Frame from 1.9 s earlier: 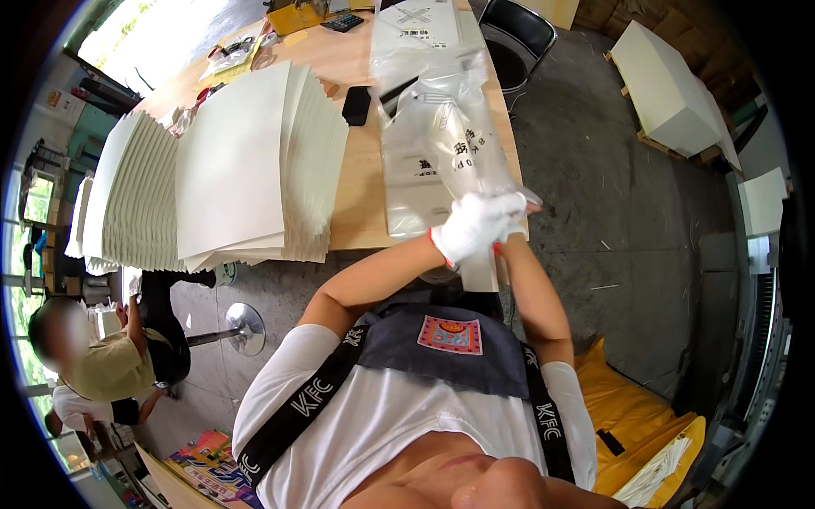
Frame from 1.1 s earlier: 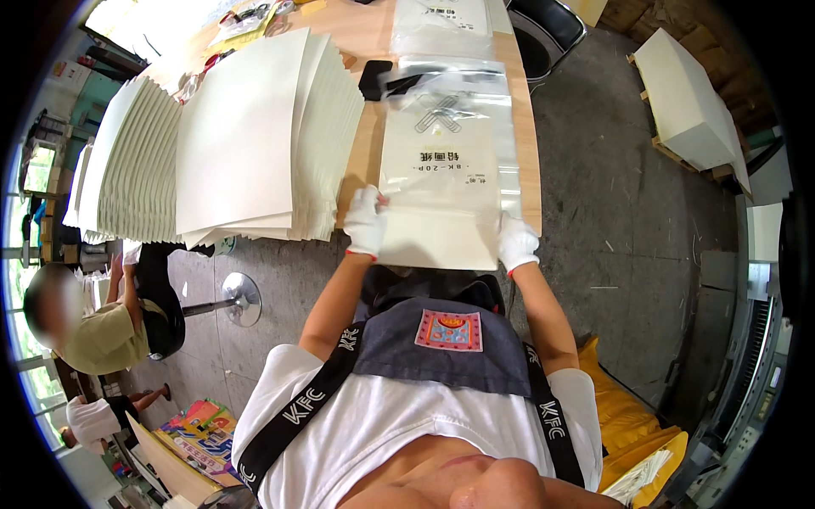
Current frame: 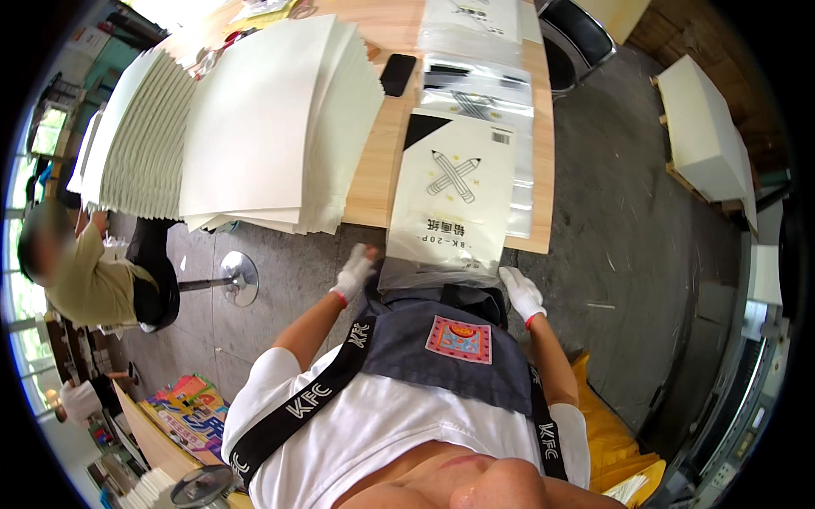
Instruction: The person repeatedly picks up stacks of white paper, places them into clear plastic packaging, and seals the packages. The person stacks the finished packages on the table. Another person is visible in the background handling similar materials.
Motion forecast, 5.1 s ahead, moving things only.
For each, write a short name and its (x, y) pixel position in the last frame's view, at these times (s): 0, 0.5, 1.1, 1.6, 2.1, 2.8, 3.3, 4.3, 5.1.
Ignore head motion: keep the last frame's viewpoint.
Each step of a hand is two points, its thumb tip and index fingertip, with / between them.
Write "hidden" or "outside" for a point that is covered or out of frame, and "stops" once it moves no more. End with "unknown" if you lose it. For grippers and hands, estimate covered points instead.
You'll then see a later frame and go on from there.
stack of white paper: (452, 191) (494, 133) outside (475, 6) stops
clear printed plastic bag: (451, 197) (496, 131) outside (476, 7) (473, 14) stops
stack of white paper: (252, 121) (252, 121) (252, 121) (252, 121) (252, 121) (252, 121) (252, 121) (252, 121) (296, 144)
clear printed plastic bag: (481, 102) (481, 102) (481, 102) (481, 102) (481, 127) (476, 142) (481, 147) (438, 161) (438, 161)
left hand: (374, 254)/(374, 251) (511, 249)/(494, 239) outside (430, 38)/(424, 43) (471, 186)/(475, 179) (474, 194)/(470, 197) (470, 97)/(471, 78) (375, 258)/(366, 251) (263, 251)/(287, 233)
right hand: (507, 273)/(503, 270) (497, 241)/(491, 223) (569, 13)/(563, 5) (513, 43)/(523, 43) (537, 169)/(535, 159) (512, 233)/(506, 223) (497, 188)/(497, 203) (388, 178)/(388, 185) (372, 195)/(360, 209)

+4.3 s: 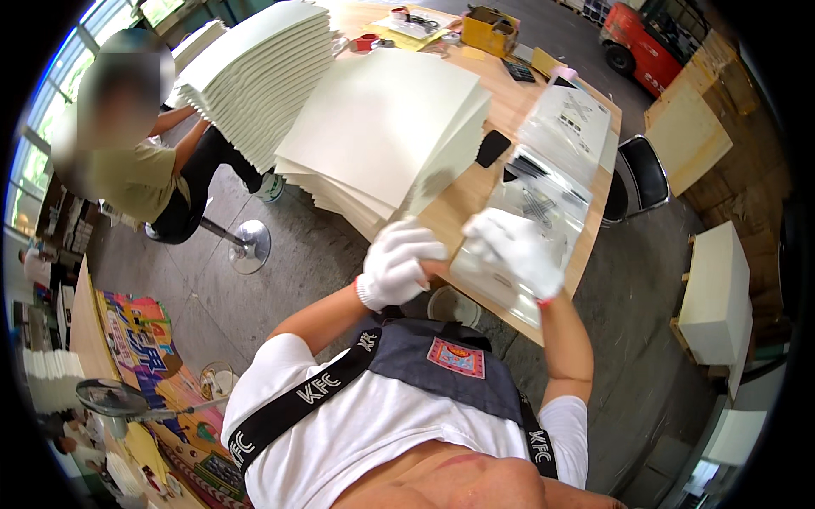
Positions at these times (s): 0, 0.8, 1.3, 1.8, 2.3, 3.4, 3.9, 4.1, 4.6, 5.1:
stack of white paper: (378, 125) (396, 160) (399, 195) (552, 213) (564, 313) (510, 270) (496, 281) (498, 282) (533, 262) (639, 207)
clear printed plastic bag: (525, 229) (525, 229) (525, 229) (525, 229) (537, 251) (527, 241) (505, 271) (499, 285) (527, 265) (627, 214)
left hand: (432, 279)/(434, 268) (328, 229)/(356, 225) (321, 223)/(337, 207) (471, 324)/(497, 272) (553, 227)/(570, 219) (499, 298)/(504, 298) (426, 297)/(421, 294) (412, 315)/(409, 312) (393, 280)/(392, 275) (542, 324)/(542, 317)
right hand: (481, 221)/(470, 228) (455, 229)/(435, 236) (473, 187)/(481, 157) (499, 265)/(503, 258) (539, 358)/(550, 358) (502, 320)/(523, 307) (490, 363)/(494, 370) (477, 389)/(483, 387) (525, 322)/(529, 309) (582, 288)/(593, 278)

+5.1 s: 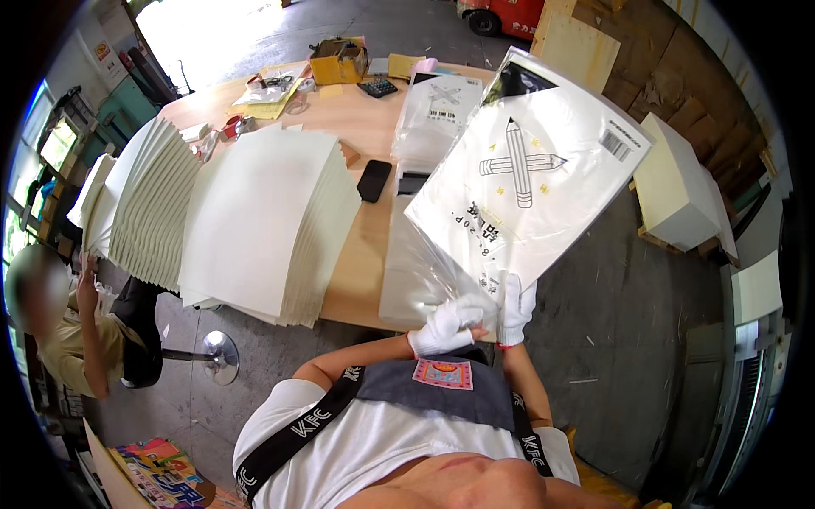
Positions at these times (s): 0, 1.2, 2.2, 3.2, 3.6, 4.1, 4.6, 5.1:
stack of white paper: (528, 172) (454, 95) (439, 119) stops
clear printed plastic bag: (516, 188) (451, 106) (438, 127) stops
stack of white paper: (248, 223) (248, 223) (248, 223) (248, 223) (248, 223) (256, 224) (363, 275) (360, 277)
clear printed plastic bag: (410, 261) (410, 261) (441, 247) (434, 264) (345, 309) stops
left hand: (485, 333)/(482, 326) (405, 151)/(394, 137) (439, 287)/(437, 292) (447, 264)/(457, 239) (382, 336)/(383, 328) (352, 345)/(352, 339) (279, 310)/(316, 302) (342, 349)/(334, 313)
right hand: (512, 277)/(521, 261) (476, 147)/(478, 145) (461, 319)/(451, 321) (430, 279)/(432, 275) (389, 309)/(387, 307) (287, 222)/(305, 239) (424, 273)/(414, 262) (405, 325)/(404, 281)

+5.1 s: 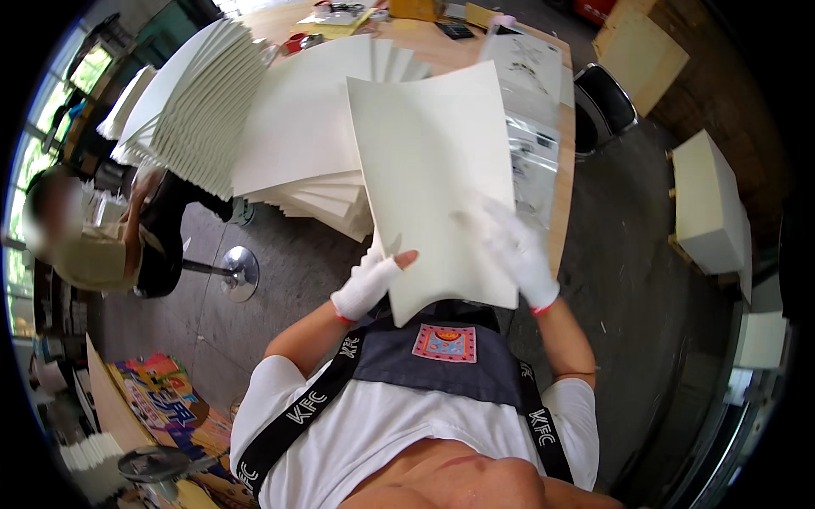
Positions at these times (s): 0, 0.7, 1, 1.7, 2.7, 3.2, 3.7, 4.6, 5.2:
stack of white paper: (436, 191) (563, 269) (525, 260) (500, 219) (491, 219) (486, 225) (545, 159) (523, 71) (521, 67)
clear printed plastic bag: (532, 178) (509, 186) (515, 195) (507, 187) (493, 221) (484, 233) (548, 162) (520, 77) (519, 74)
left hand: (411, 255)/(404, 221) (515, 210)/(531, 186) (515, 265)/(535, 258) (506, 240)/(514, 238) (428, 266)/(425, 261) (425, 274)/(423, 273) (532, 266)/(525, 252) (483, 154)/(486, 144) (451, 117)/(438, 101)
right hand: (482, 242)/(485, 200) (551, 346)/(559, 338) (528, 322)/(533, 320) (488, 271)/(501, 248) (520, 297)/(521, 306) (542, 294)/(526, 300) (504, 258)/(508, 239) (548, 100)/(549, 99) (577, 179)/(570, 176)

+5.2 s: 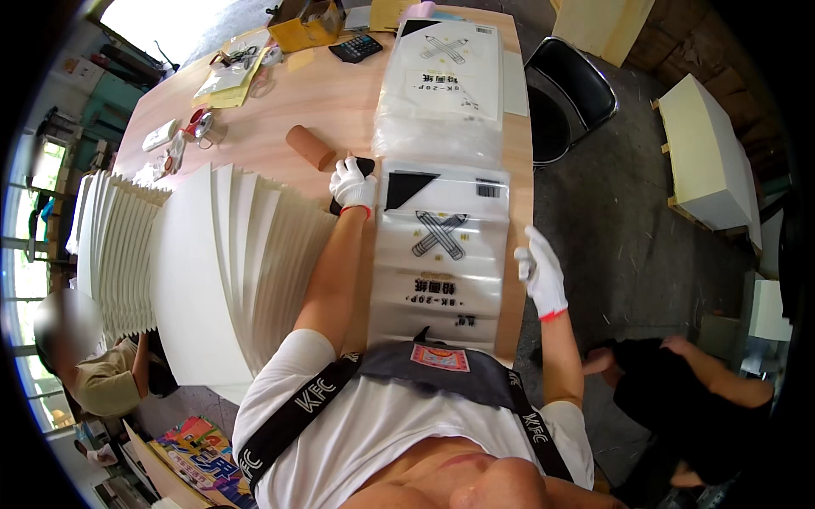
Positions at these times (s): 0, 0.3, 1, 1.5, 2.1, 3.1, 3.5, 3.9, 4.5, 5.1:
stack of white paper: (191, 274) (191, 274) (191, 274) (191, 274) (191, 274) (275, 333) (273, 336) (522, 363) (460, 356) (424, 338)
clear printed plastic bag: (439, 261) (439, 261) (441, 273) (441, 297) (417, 302) (398, 334) (398, 334) (398, 334) (406, 330) (417, 325)
left hand: (371, 176)/(351, 160) (427, 253)/(422, 237) (439, 327)/(431, 323) (421, 275)/(430, 242) (427, 348)/(426, 333) (215, 387)/(244, 372) (235, 423)/(233, 392) (408, 443)/(404, 403) (430, 401)/(447, 393) (422, 379)/(431, 378)
right hand: (534, 243)/(527, 231) (504, 289)/(496, 277) (471, 370)/(464, 356) (463, 335)/(467, 332) (441, 347)/(443, 334) (339, 421)/(339, 400) (297, 389)/(278, 365) (453, 435)/(462, 420) (464, 385)/(465, 380) (431, 392)/(441, 380)

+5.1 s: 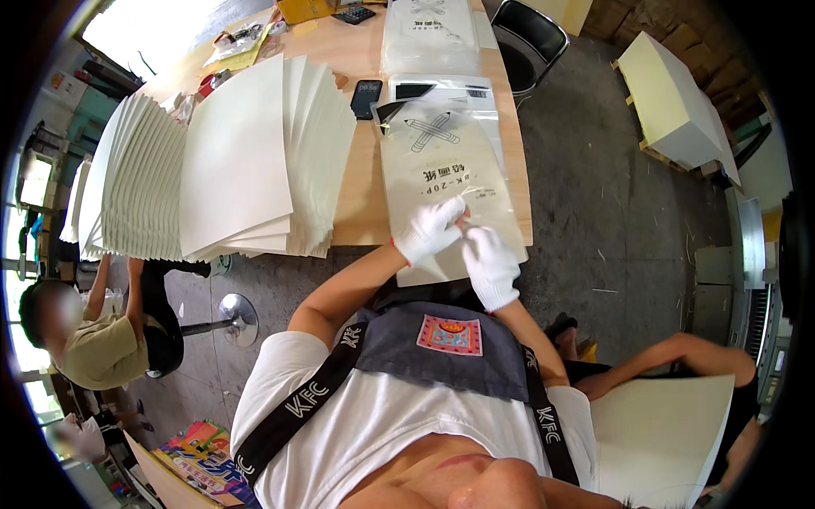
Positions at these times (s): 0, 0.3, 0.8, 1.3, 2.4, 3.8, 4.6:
stack of white paper: (448, 197) (440, 215) (442, 194) (437, 185) (518, 56) (441, 19) (441, 19)
clear printed plastic bag: (443, 168) (440, 188) (442, 197) (436, 198) (520, 62) (440, 28) (440, 28)
left hand: (457, 225)/(465, 217) (392, 241)/(390, 237) (388, 249)/(380, 251) (372, 278)/(365, 278) (528, 148)/(511, 140) (446, 218)/(447, 211) (459, 185)/(458, 181)
right hand: (467, 244)/(474, 227) (492, 245)/(504, 249) (496, 261)/(505, 274) (483, 247)/(474, 251) (509, 135)/(495, 125) (505, 202)/(503, 194) (471, 181)/(461, 193)

